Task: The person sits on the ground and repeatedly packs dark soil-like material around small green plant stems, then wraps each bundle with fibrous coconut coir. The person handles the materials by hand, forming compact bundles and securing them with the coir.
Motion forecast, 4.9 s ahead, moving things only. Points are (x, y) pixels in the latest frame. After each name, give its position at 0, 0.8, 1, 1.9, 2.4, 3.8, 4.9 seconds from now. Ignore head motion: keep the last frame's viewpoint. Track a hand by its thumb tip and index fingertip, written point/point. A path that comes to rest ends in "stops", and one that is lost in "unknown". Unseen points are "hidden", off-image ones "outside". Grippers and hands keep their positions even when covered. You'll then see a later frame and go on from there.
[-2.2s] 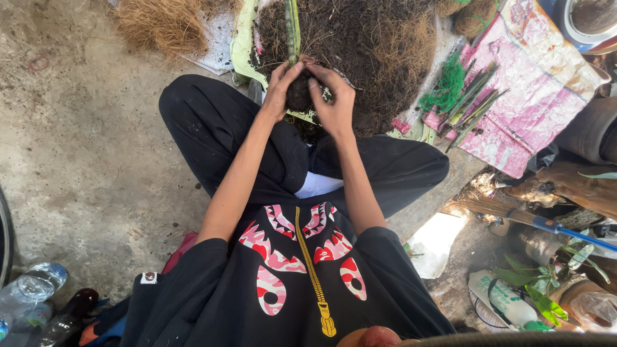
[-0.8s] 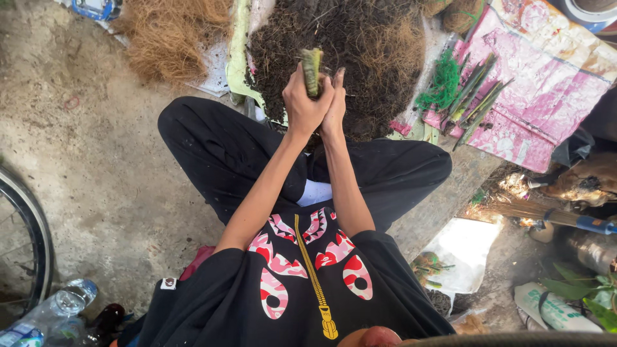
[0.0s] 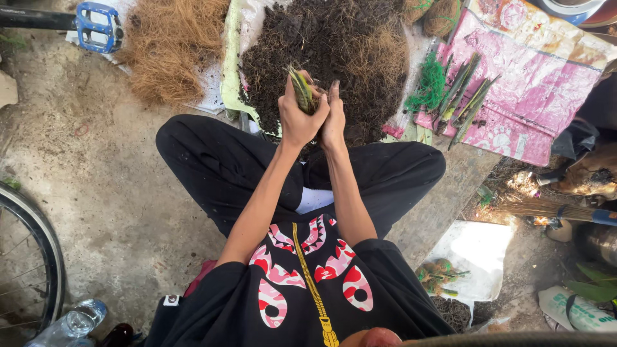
green plant cutting with soil ball: (308, 100) (257, 88) (259, 96) (263, 98) (269, 98) (310, 93) (318, 102)
left hand: (325, 93)/(310, 73) (271, 90)/(253, 79) (270, 95)/(252, 85) (270, 95)/(250, 87) (269, 95)/(258, 86) (321, 97)/(311, 84) (333, 112)/(316, 84)
right hand: (339, 86)/(310, 85) (306, 124)/(340, 104) (298, 120)/(339, 102) (319, 104)/(318, 91) (318, 135)/(318, 121) (337, 82)/(308, 75) (349, 92)/(332, 80)

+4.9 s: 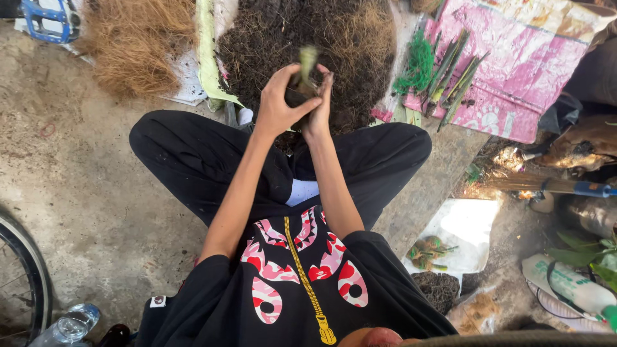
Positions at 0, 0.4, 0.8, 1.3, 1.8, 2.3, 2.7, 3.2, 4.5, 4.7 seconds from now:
green plant cutting with soil ball: (302, 89) (244, 81) (249, 89) (246, 87) (246, 87) (251, 95) (250, 94) (255, 95) (308, 92) (305, 89)
left hand: (318, 99)/(298, 69) (261, 78)/(244, 60) (265, 85)/(249, 69) (260, 83)/(241, 66) (260, 82)/(240, 67) (243, 78)/(257, 76) (241, 77)/(265, 79) (253, 83)/(253, 79) (327, 82)/(316, 67) (323, 81)/(311, 69)
right hand: (334, 77)/(316, 65) (307, 128)/(320, 96) (323, 135)/(331, 98) (328, 121)/(331, 102) (301, 120)/(304, 101) (305, 105)/(305, 96) (255, 98)/(250, 82) (271, 114)/(274, 90) (339, 79)/(323, 69) (331, 84)/(321, 73)

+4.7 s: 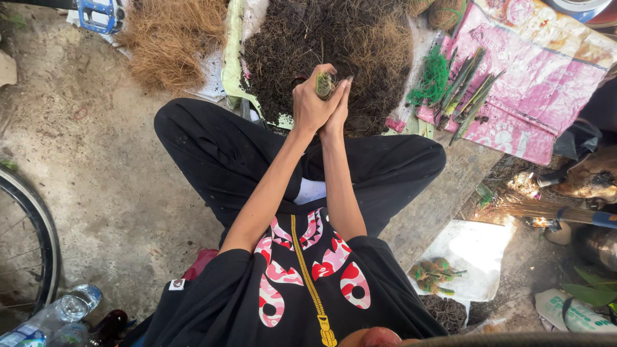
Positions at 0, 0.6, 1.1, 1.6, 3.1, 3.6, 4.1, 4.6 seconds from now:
green plant cutting with soil ball: (325, 90) (277, 66) (268, 79) (269, 84) (295, 96) (310, 80) (340, 76) (339, 79)
left hand: (344, 82)/(334, 69) (291, 66)/(277, 51) (279, 76)/(252, 69) (277, 84)/(260, 70) (288, 87)/(281, 79) (316, 69)/(299, 63) (359, 76)/(348, 53) (359, 84)/(338, 47)
right hand: (351, 88)/(341, 77) (309, 108)/(322, 92) (287, 110)/(317, 78) (307, 107)/(306, 86) (328, 119)/(324, 113) (333, 94)/(344, 73) (366, 68)/(353, 51) (371, 73)/(348, 63)

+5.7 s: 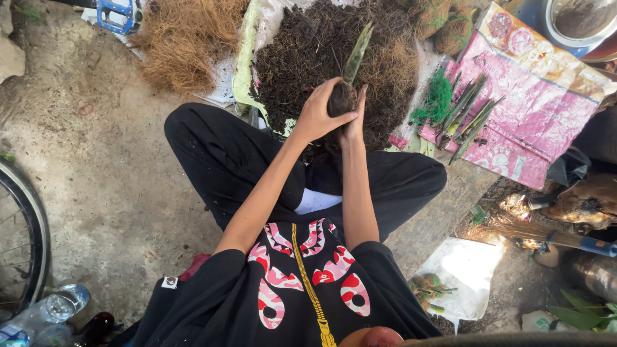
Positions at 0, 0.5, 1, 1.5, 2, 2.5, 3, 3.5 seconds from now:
green plant cutting with soil ball: (342, 94) (314, 100) (300, 97) (290, 99) (303, 97) (333, 94) (336, 96) (339, 95)
left hand: (356, 116)/(341, 77) (324, 106)/(310, 89) (289, 87)/(298, 84) (280, 80)/(298, 85) (299, 81)/(312, 79) (352, 99)/(334, 75) (346, 93)/(348, 61) (359, 84)/(332, 46)
right hand: (367, 91)/(343, 84) (330, 112)/(334, 106) (317, 140)/(312, 130) (337, 105)/(337, 97) (310, 112)/(321, 80) (360, 76)/(329, 64) (374, 86)/(350, 69) (365, 90)/(342, 82)

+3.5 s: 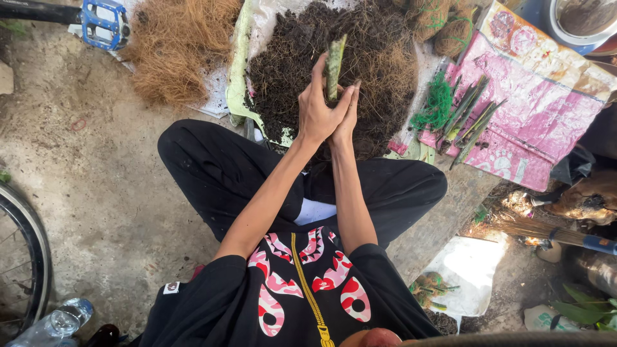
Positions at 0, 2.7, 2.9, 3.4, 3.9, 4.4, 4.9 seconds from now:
green plant cutting with soil ball: (333, 96) (345, 62) stops
clump of brown coconut coir: hidden (255, 21) (246, 7) (227, 18) (254, 27) (256, 36) (334, 16)
left hand: (354, 87)/(325, 49) (212, 13)/(221, 17) (216, 20)/(225, 20) (201, 20)/(212, 25) (230, 7)/(232, 11) (212, 15)/(219, 21) unknown
right hand: (358, 91)/(335, 83) (265, 6)/(265, 0) (244, 5)/outside (223, 34)/(227, 23) (257, 17)/(264, 22) (273, 38)/(284, 39) (306, 3)/outside

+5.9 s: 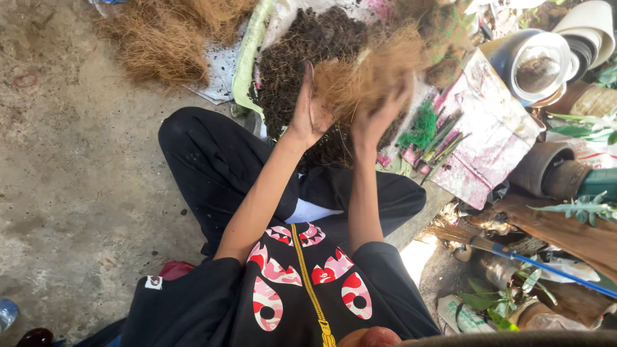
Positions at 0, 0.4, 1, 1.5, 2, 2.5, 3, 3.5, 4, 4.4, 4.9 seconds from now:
clump of brown coconut coir: (366, 75) (339, 99) (344, 112) (339, 102) (338, 106) (349, 95) (343, 94) (343, 96) (347, 93) (335, 90) (295, 77)
left hand: (309, 72)/(337, 62) (316, 81)/(338, 75) (313, 80)/(356, 76) (314, 73)/(347, 66) (332, 96)/(342, 94) (344, 98)/(330, 77) (333, 91)/(321, 73) (335, 95)/(329, 89) (296, 76)/(327, 77) (303, 76)/(330, 75) (262, 69)/(291, 59)
right hand: (373, 94)/(392, 70) (342, 140)/(345, 111) (362, 114)/(375, 81) (347, 121)/(357, 97) (339, 118)/(362, 88) (355, 105)/(378, 87) (379, 102)/(386, 99) (353, 103)/(366, 93) (369, 101)/(379, 92) (370, 105)/(397, 76) (363, 95)/(370, 73)

